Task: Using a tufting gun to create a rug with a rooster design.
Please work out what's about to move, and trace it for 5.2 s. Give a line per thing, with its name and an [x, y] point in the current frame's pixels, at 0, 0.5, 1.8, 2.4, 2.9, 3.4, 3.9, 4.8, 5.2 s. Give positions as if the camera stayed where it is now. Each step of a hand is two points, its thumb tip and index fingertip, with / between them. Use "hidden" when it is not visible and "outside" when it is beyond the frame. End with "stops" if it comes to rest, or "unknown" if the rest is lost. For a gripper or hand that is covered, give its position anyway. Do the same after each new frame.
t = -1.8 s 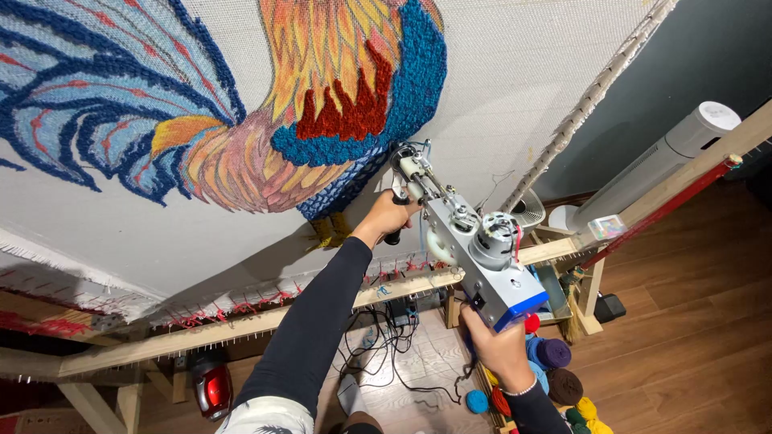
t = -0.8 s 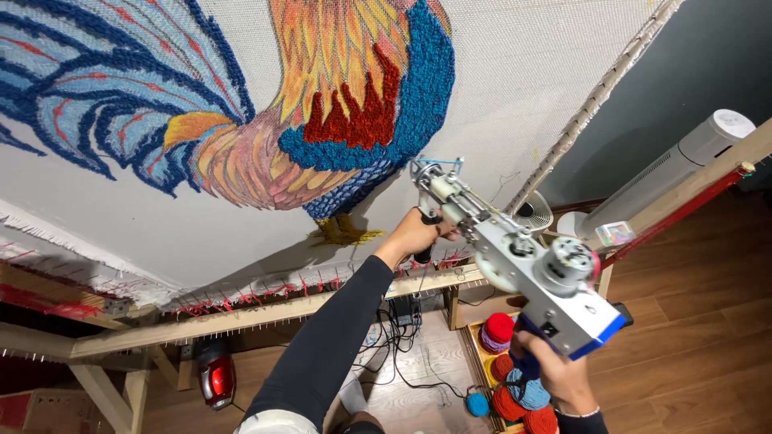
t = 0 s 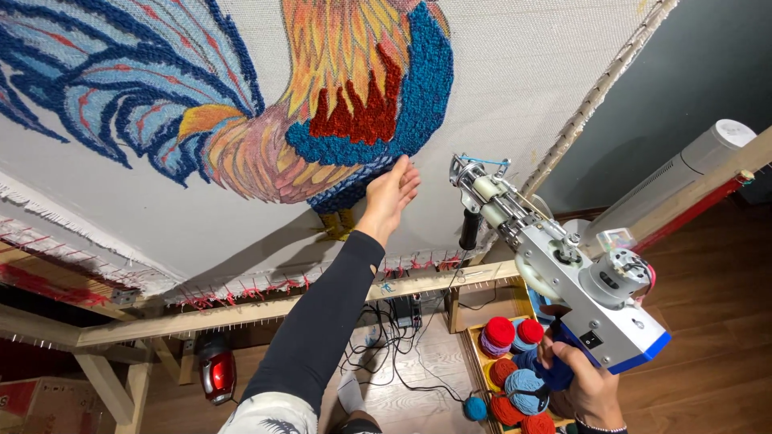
silver and blue tufting gun: [564, 272] [565, 271] [556, 274] [553, 274] [549, 276] stops
left hand: [404, 161]/[413, 167] [409, 173]/[395, 173] [408, 174]/[398, 172] [407, 168]/[399, 163] [402, 173]/[396, 174] [405, 188]/[404, 192] [405, 191]/[409, 163] [409, 208]/[405, 208] [429, 241]/[430, 218]
right hand: [558, 349]/[547, 311] [559, 345]/[556, 312] [555, 346]/[550, 332] [551, 344]/[542, 322] [553, 348]/[548, 336] [548, 350]/[541, 327] [550, 356]/[549, 341] [551, 359]/[549, 348] [556, 358]/[549, 341]

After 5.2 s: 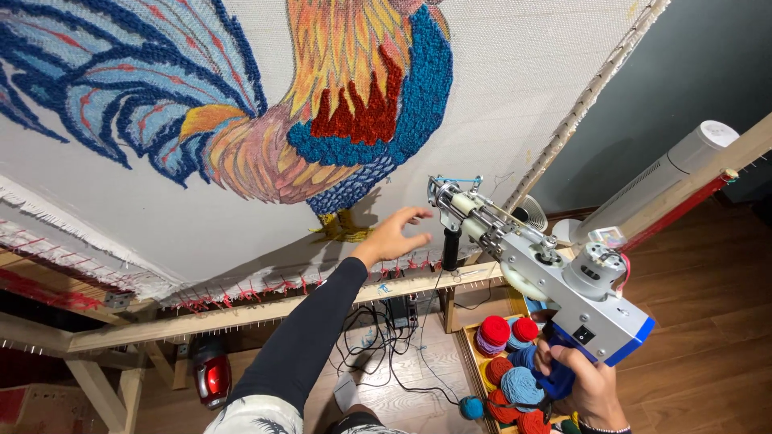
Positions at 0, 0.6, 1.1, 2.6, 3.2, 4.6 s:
silver and blue tufting gun: [545, 272] [538, 267] [526, 263] [493, 272] [492, 269] [440, 249]
left hand: [431, 238]/[431, 216] [459, 241]/[463, 245] [441, 245]/[433, 253] [416, 239]/[399, 256] [413, 237]/[397, 256] [387, 205]/[366, 213]
right hand: [558, 350]/[551, 334] [556, 344]/[534, 314] [537, 341]/[516, 306] [487, 350]/[470, 314] [486, 345]/[469, 311] [406, 302]/[400, 295]

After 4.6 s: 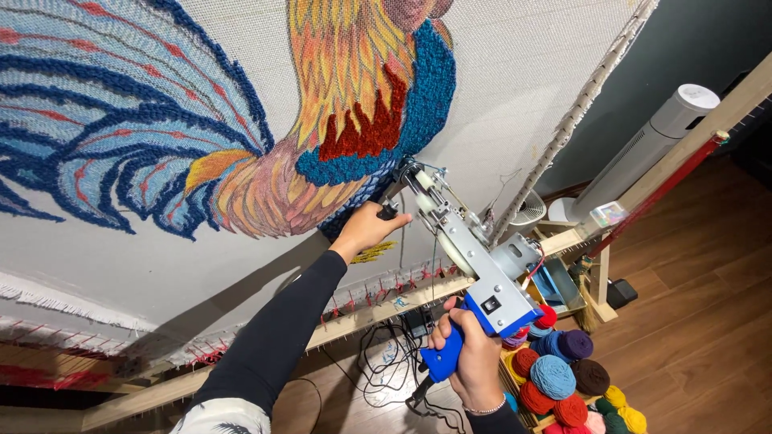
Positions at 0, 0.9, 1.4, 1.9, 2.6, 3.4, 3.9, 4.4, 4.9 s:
silver and blue tufting gun: [473, 253] [469, 257] [460, 257] [451, 258] [539, 267] [515, 263] [544, 261] [540, 258] [537, 260]
left hand: [410, 219]/[387, 229] [419, 220]/[416, 229] [417, 219]/[417, 228] [417, 220]/[411, 226] [471, 238]/[469, 246] [458, 243]/[451, 251] [405, 180]/[416, 183] [417, 199]/[418, 202] [408, 183]/[404, 180]
right hand: [456, 311]/[448, 305] [465, 321]/[466, 316] [463, 327]/[464, 310] [471, 330]/[474, 316] [553, 341]/[551, 331] [538, 334]/[536, 329] [560, 333]/[557, 320] [553, 330]/[544, 312] [552, 333]/[548, 323]

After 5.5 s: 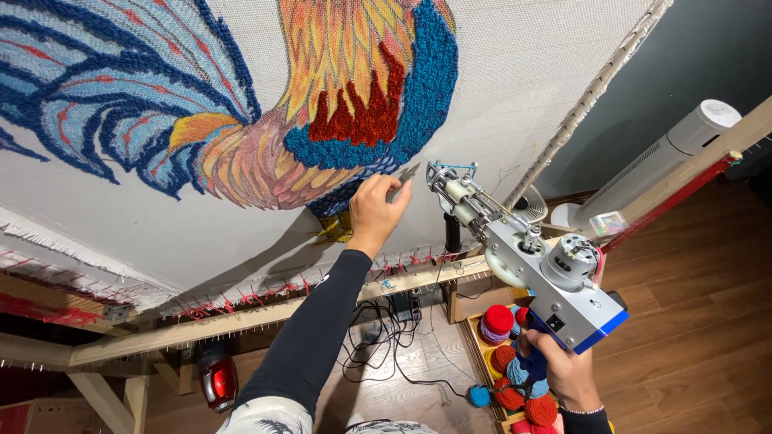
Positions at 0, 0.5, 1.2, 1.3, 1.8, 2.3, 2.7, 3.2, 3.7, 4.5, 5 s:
left hand: [407, 185]/[397, 188] [406, 176]/[401, 177] [410, 165]/[407, 168] [406, 168]/[405, 170] [408, 195]/[405, 197] [403, 187]/[399, 195] [394, 188]/[378, 185] [393, 190]/[375, 188] [391, 191]/[378, 190] [444, 232]/[442, 236] [445, 233]/[440, 237]

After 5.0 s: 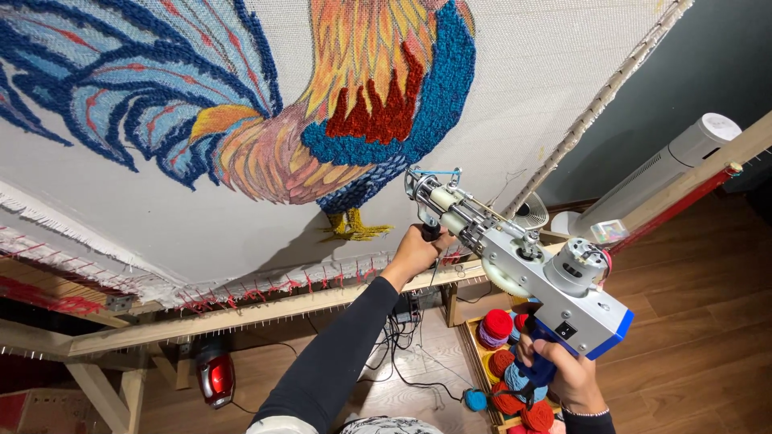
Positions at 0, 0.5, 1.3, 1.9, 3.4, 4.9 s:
silver and blue tufting gun: [522, 263] [515, 260] [505, 257] [500, 251] [457, 242] [499, 270]
left hand: [452, 236]/[447, 239] [442, 235]/[444, 238] [438, 225]/[436, 239] [434, 222]/[433, 234] [403, 201]/[390, 215] [439, 233]/[438, 243]
right hand: [540, 345]/[529, 317] [527, 339]/[510, 311] [518, 335]/[500, 303] [512, 330]/[493, 299] [439, 305]/[435, 296] [504, 345]/[499, 348]

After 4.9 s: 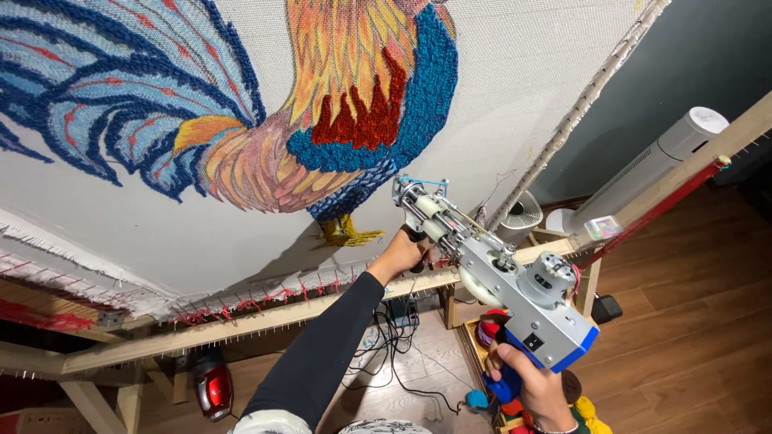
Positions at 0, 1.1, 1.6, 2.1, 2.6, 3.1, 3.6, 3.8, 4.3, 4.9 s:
silver and blue tufting gun: [495, 272] [388, 249] [395, 250] [439, 241] [504, 255] [511, 261] [509, 256] [508, 257] [515, 264] [506, 268]
left hand: [435, 237]/[434, 247] [323, 238]/[324, 250] [331, 237]/[332, 254] [368, 226]/[369, 229] [421, 235]/[425, 230] [429, 237]/[426, 251] [434, 238]/[433, 243] [435, 237]/[431, 244] [437, 241]/[432, 251] [431, 237]/[425, 242]
right hand: [503, 347]/[498, 351] [396, 164]/[397, 174] [402, 185]/[409, 198] [521, 288]/[488, 265] [525, 313]/[514, 302] [514, 323]/[503, 312] [536, 324]/[515, 317] [537, 322]/[516, 317] [521, 331]/[503, 321] [505, 331]/[489, 319]

